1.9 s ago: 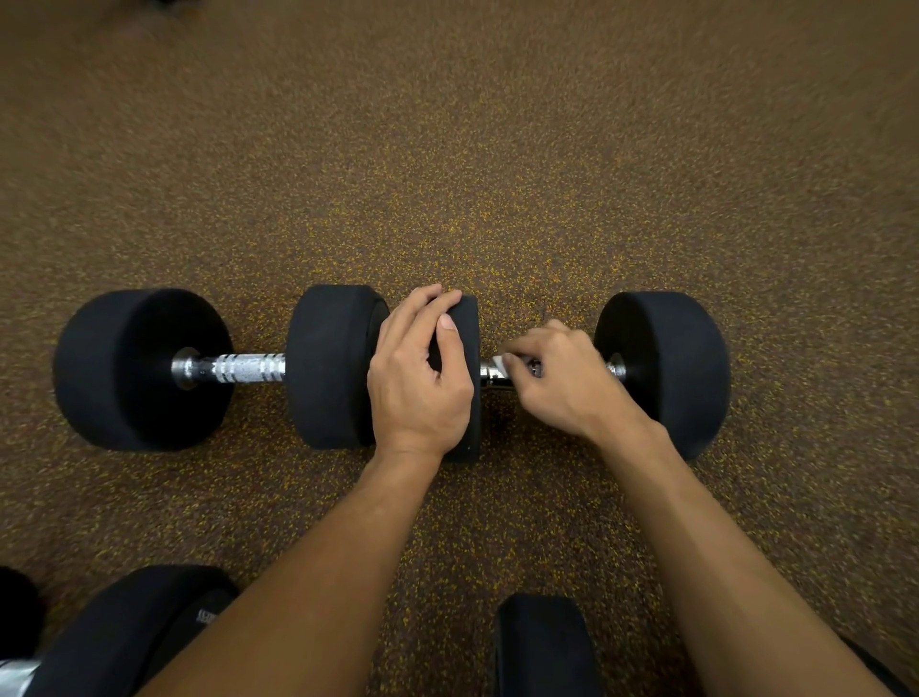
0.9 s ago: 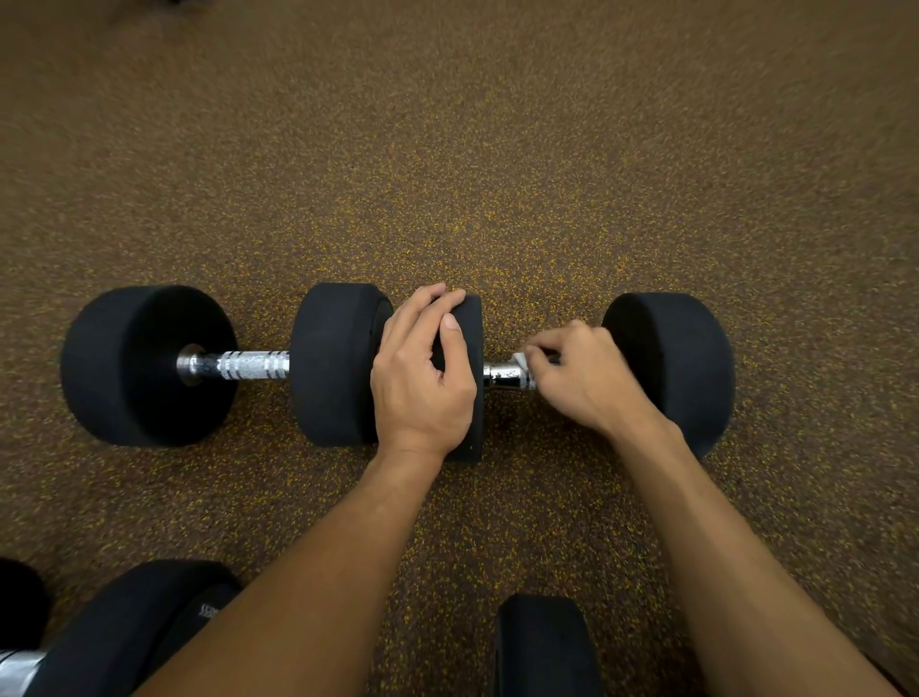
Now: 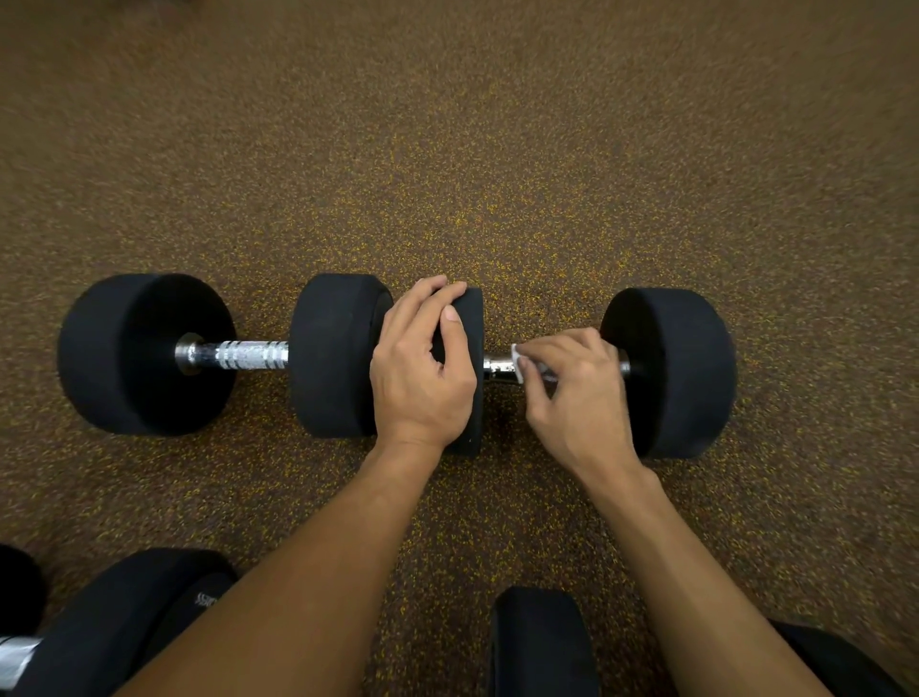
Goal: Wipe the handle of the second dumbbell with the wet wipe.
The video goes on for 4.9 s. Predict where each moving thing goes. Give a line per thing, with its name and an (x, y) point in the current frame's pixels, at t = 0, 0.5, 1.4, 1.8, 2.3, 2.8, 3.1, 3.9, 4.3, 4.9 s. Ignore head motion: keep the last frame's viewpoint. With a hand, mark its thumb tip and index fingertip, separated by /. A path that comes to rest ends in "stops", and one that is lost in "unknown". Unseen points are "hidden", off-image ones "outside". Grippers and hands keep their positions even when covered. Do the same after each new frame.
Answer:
small white wet wipe: (517, 362) (490, 363) (492, 369) (500, 370) (495, 372) (488, 364) (489, 365) (506, 371) (500, 364) (518, 358)
right hand: (525, 359)/(519, 347) (497, 372)/(498, 357) (505, 373)/(504, 367) (510, 374)/(511, 366) (509, 376)/(508, 367) (499, 372)/(494, 356) (498, 370)/(497, 353) (516, 375)/(517, 365) (509, 370)/(510, 354) (525, 349)/(511, 345)

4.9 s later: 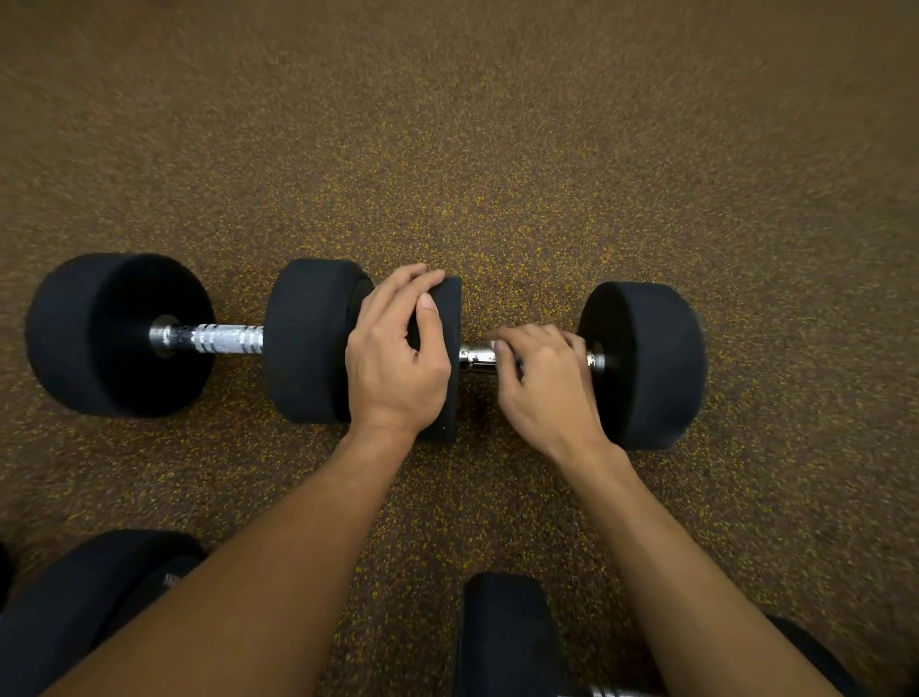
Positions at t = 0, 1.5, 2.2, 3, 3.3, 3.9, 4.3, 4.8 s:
small white wet wipe: (495, 348) (515, 350) (510, 358) (496, 356) (508, 362) (507, 363) (498, 364) (512, 364)
right hand: (502, 339)/(489, 335) (528, 343)/(513, 349) (521, 347)/(509, 335) (504, 364)/(498, 341) (521, 371)/(512, 339) (522, 372)/(508, 335) (506, 374)/(504, 343) (524, 375)/(523, 344)

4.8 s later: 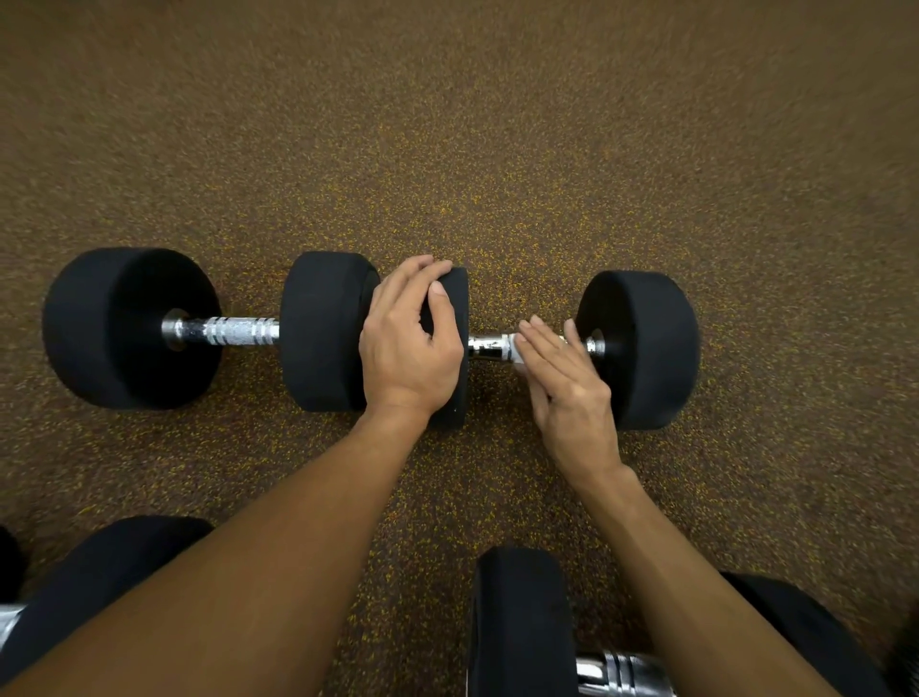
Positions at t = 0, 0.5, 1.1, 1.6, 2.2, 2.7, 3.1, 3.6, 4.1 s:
small white wet wipe: (517, 351) (510, 344) (505, 338) (518, 337) (498, 345) (531, 342) (534, 341) (554, 343) (564, 341)
left hand: (432, 283)/(444, 265) (431, 282)/(443, 264) (430, 283)/(442, 265) (431, 283)/(444, 265) (432, 283)/(443, 264) (432, 285)/(444, 265) (431, 286)/(443, 266) (436, 286)/(446, 268) (551, 341)/(570, 309)
right hand: (528, 362)/(526, 332) (520, 353)/(520, 327) (518, 327)/(508, 325) (529, 331)/(522, 325) (511, 358)/(503, 332) (545, 346)/(540, 325) (549, 345)/(541, 328) (610, 303)/(603, 259) (631, 263)/(625, 258)

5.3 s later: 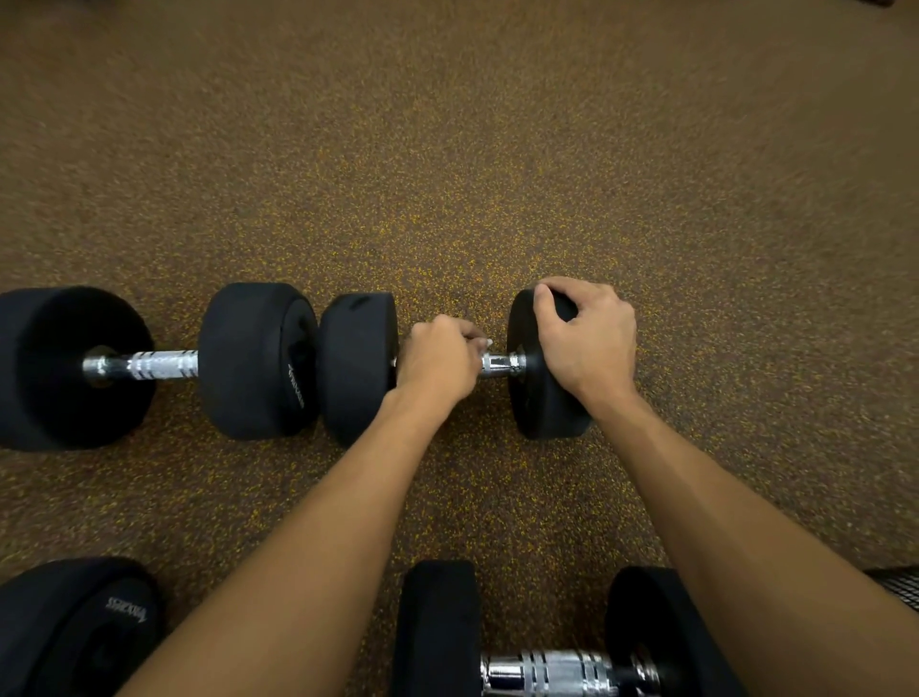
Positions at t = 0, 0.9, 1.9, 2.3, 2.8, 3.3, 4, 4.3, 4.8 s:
small white wet wipe: (481, 346) (478, 355) (481, 362) (490, 359) (476, 361) (482, 361) (483, 363) (481, 365) (476, 367)
left hand: (482, 333)/(483, 336) (474, 347)/(477, 349) (474, 367)/(479, 354) (481, 356)/(484, 346) (478, 368)/(480, 350) (448, 390)/(470, 335) (480, 377)/(469, 352) (476, 376)/(471, 353) (463, 373)/(467, 348)

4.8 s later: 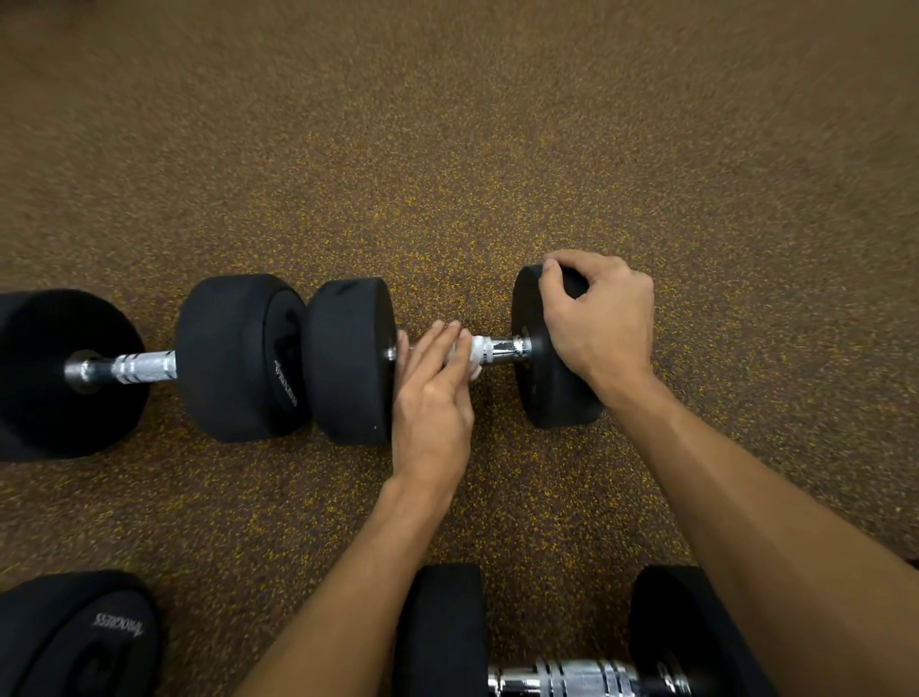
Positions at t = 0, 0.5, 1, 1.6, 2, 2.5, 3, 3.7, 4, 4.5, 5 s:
small white wet wipe: (477, 354) (492, 351) (482, 350) (490, 346) (508, 346) (515, 341) (523, 348) (523, 347) (523, 351) (516, 349) (520, 339)
left hand: (463, 361)/(466, 334) (481, 362)/(484, 332) (473, 363)/(472, 329) (489, 341)/(492, 315) (500, 356)/(504, 333) (515, 341)/(514, 329) (518, 348)/(518, 333) (513, 349)/(518, 334) (517, 347)/(520, 332) (507, 348)/(510, 333) (513, 326)/(516, 327)

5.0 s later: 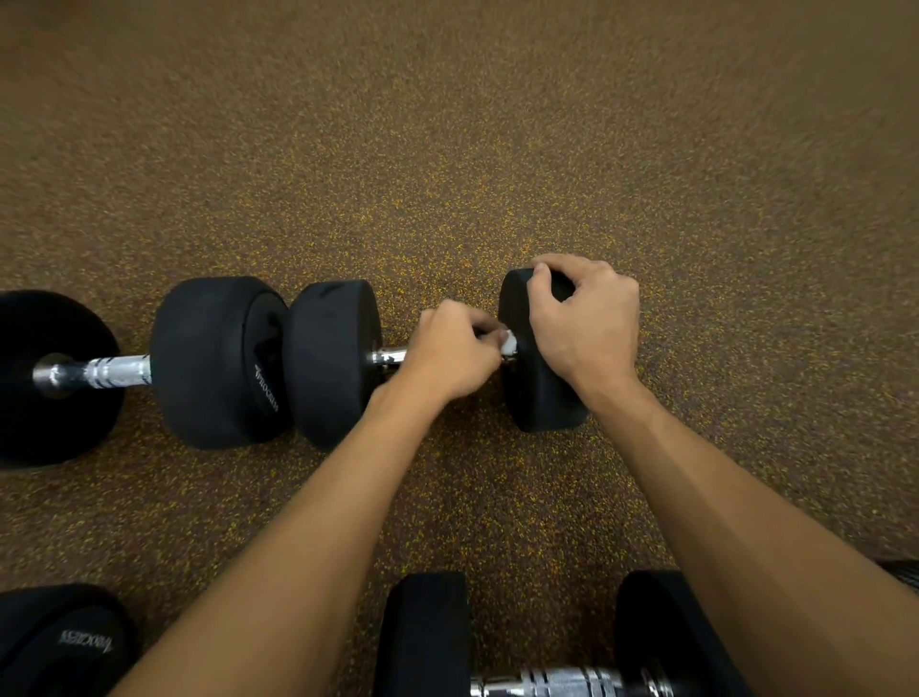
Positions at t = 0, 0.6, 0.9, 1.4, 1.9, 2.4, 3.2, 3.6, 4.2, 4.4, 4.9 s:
small white wet wipe: (507, 343) (507, 342) (508, 339) (508, 346) (509, 360) (506, 354) (505, 340) (510, 364) (466, 342) (390, 325) (46, 292)
left hand: (500, 331)/(503, 332) (501, 330)/(499, 339) (503, 328)/(500, 339) (505, 331)/(504, 338) (503, 366)/(497, 355) (499, 366)/(495, 359) (490, 326)/(488, 340) (508, 360)/(509, 343) (466, 336)/(470, 298) (399, 312)/(409, 297) (19, 268)/(24, 259)
right hand: (543, 258)/(533, 253) (543, 260)/(533, 256) (544, 261)/(533, 257) (544, 260)/(534, 255) (544, 260)/(533, 256) (544, 259)/(532, 254) (546, 261)/(535, 253) (547, 263)/(536, 257) (546, 264)/(535, 260) (540, 271)/(532, 267) (254, 190)/(230, 178)

